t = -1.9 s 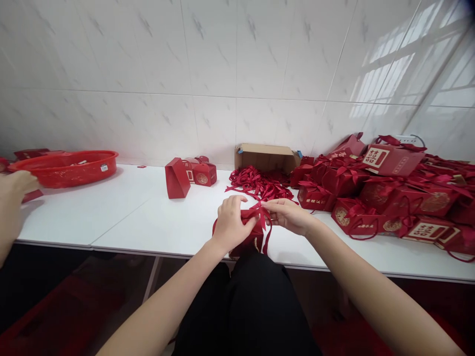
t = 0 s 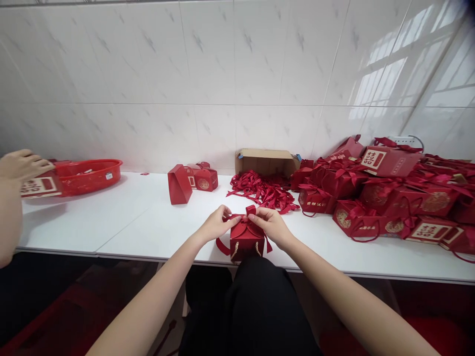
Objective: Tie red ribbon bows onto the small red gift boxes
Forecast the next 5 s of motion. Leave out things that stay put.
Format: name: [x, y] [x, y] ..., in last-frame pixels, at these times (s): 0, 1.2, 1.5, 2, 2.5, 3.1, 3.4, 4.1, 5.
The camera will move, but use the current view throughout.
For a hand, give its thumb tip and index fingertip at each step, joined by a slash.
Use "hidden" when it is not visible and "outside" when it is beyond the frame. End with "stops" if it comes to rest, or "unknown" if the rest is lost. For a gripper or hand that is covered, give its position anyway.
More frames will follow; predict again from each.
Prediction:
left hand: [240, 216]/[232, 216] [244, 215]/[242, 215] [242, 218]/[236, 218] [242, 218]/[239, 219] [243, 216]/[238, 215] [244, 218]/[246, 217] [243, 218]/[247, 218] [234, 215]/[241, 218] [238, 220]/[241, 224]
right hand: [249, 215]/[247, 218] [246, 216]/[247, 224] [248, 215]/[252, 209] [247, 222]/[244, 223] [247, 214]/[245, 225] [256, 217]/[250, 216] [257, 221]/[255, 211] [260, 222]/[244, 221] [259, 226]/[242, 231]

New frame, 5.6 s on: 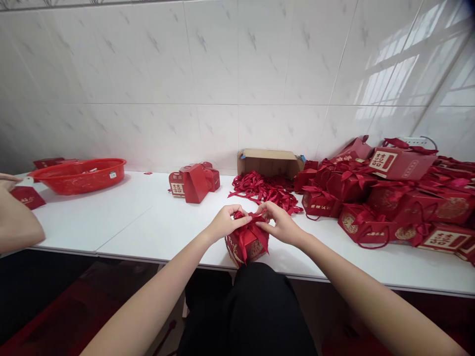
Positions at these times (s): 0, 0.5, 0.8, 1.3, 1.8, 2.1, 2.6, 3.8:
red hexagonal gift box with ribbon bow: [247, 241] [248, 241] [249, 241] [250, 241] [250, 240] [250, 238] [253, 230] [337, 215]
left hand: [252, 218]/[247, 222] [253, 219]/[245, 222] [252, 225]/[246, 225] [253, 223]/[247, 224] [254, 226]/[249, 226] [247, 215]/[243, 212] [232, 230]/[230, 224] [231, 231]/[229, 226]
right hand: [259, 223]/[256, 217] [260, 217]/[263, 213] [263, 217]/[269, 214] [264, 217]/[271, 213] [269, 220]/[282, 221] [269, 228]/[274, 219] [249, 246]/[259, 225] [278, 225]/[281, 228]

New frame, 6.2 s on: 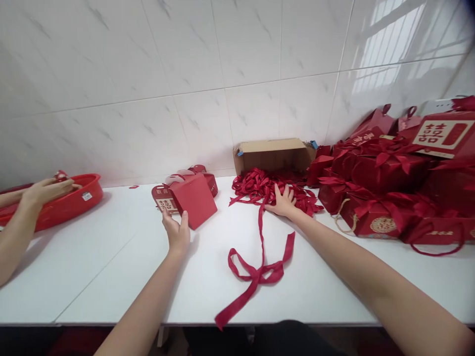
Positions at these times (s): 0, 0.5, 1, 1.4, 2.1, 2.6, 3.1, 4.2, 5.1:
bunch of loose red ribbons: [271, 193] [240, 205] [258, 209] [243, 203] [271, 202] [257, 213] [255, 219] [263, 200] [264, 202]
left hand: [184, 211]/[165, 205] [205, 221]/[186, 204] [262, 220]/[260, 210] [230, 206]/[228, 197] [267, 236]/[251, 197] unknown
right hand: [261, 207]/[274, 185] [241, 218]/[243, 217] [264, 199]/[266, 197] [273, 194]/[279, 190] [273, 203]/[271, 200] [260, 212]/[259, 205] unknown

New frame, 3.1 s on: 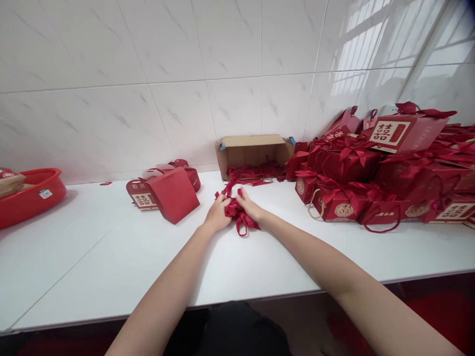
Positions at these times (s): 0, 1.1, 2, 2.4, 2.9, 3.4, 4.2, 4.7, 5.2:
bunch of loose red ribbons: [237, 211] [244, 191] stops
left hand: [230, 213]/[232, 205] [246, 198]/[247, 192] [244, 201]/[246, 191] [245, 202]/[245, 190] [245, 202]/[245, 191] [245, 202]/[245, 191] [244, 202]/[245, 191] [244, 204]/[245, 192] [245, 203]/[244, 187]

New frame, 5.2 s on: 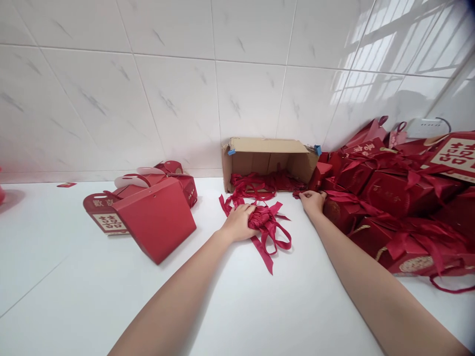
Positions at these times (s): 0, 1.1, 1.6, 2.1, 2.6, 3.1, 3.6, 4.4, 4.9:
plain red trapezoid gift box: [157, 219] [157, 219] [157, 219] [157, 219] [157, 219] [157, 219] [157, 219] [163, 220] [243, 251]
short red ribbon handle: [298, 195] [295, 266] [296, 272] [299, 283] [299, 281] [296, 278] [296, 275] [299, 279] [322, 295]
left hand: [261, 231]/[259, 207] [296, 278]/[291, 287] [302, 281]/[299, 288] [310, 289]/[300, 304] [304, 282]/[301, 303] [297, 276]/[295, 293] [290, 266]/[285, 284] [167, 225]/[121, 219] [253, 247]/[235, 213]
right hand: [301, 193]/[300, 195] [312, 265]/[307, 266] [305, 280]/[302, 283] [301, 283]/[309, 297] [303, 277]/[306, 296] [303, 272]/[307, 291] [307, 283]/[299, 282] [313, 291]/[300, 298] [330, 298]/[324, 300]

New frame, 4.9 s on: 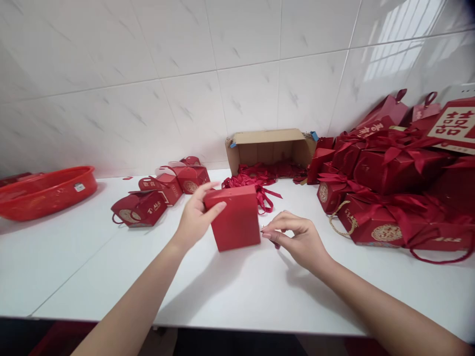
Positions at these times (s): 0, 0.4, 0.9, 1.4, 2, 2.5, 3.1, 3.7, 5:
plain red trapezoid gift box: [235, 219] [262, 237] [260, 241] [262, 244] [270, 234] [275, 238] [260, 244] [264, 242] [276, 238]
short red ribbon handle: [264, 232] [270, 228] [267, 229] [268, 233] [274, 233] [248, 242] [241, 236] [210, 247] [262, 267]
left hand: [224, 204]/[217, 185] [254, 220]/[252, 217] [257, 231]/[257, 226] [260, 242]/[262, 232] [268, 241]/[246, 219] [232, 252]/[234, 252] [220, 236]/[227, 228] [192, 230]/[194, 230] [257, 260]/[273, 252]
right hand: [266, 232]/[262, 234] [271, 232]/[269, 233] [271, 232]/[266, 236] [275, 233]/[269, 236] [279, 241]/[297, 237] [281, 235]/[298, 231] [272, 261]/[283, 264] [276, 255]/[286, 256] [274, 255]/[286, 256]

